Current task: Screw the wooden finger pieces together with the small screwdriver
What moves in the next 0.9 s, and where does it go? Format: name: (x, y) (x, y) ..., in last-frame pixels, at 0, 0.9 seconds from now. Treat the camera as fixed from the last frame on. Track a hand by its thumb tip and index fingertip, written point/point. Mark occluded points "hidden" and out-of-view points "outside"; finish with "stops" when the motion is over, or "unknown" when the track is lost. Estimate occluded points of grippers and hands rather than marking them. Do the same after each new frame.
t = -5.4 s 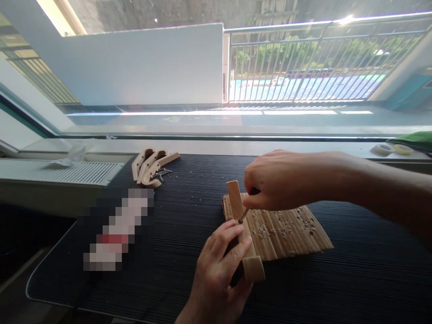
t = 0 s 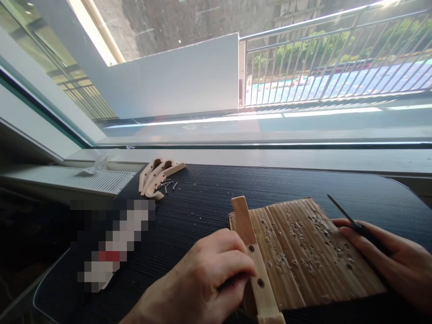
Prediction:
left hand: (243, 279)/(260, 283) (262, 288)/(274, 298)

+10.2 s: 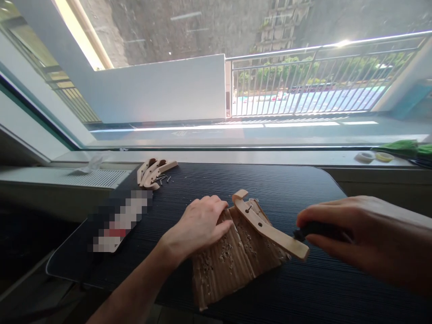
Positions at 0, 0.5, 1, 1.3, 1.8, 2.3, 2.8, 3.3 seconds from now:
small black-handled screwdriver: hidden hidden hidden (322, 238) (278, 220) (277, 219) hidden hidden
curved wooden finger piece: (267, 229) (269, 243) (267, 248) (267, 248) (266, 244) (264, 240) stops
punctured corrugated cardboard pad: (234, 255) (231, 258) (231, 261) (232, 264) (232, 261) (232, 252) (231, 252) (236, 257)
small silver screw: (260, 224) (262, 235) stops
left hand: (233, 221)/(231, 211) (236, 221)/(232, 218) (236, 215)/(237, 200) (257, 203)/(259, 184) (251, 204)/(255, 196) (248, 204)/(255, 199) (246, 204)/(250, 197) (247, 216)/(246, 224)

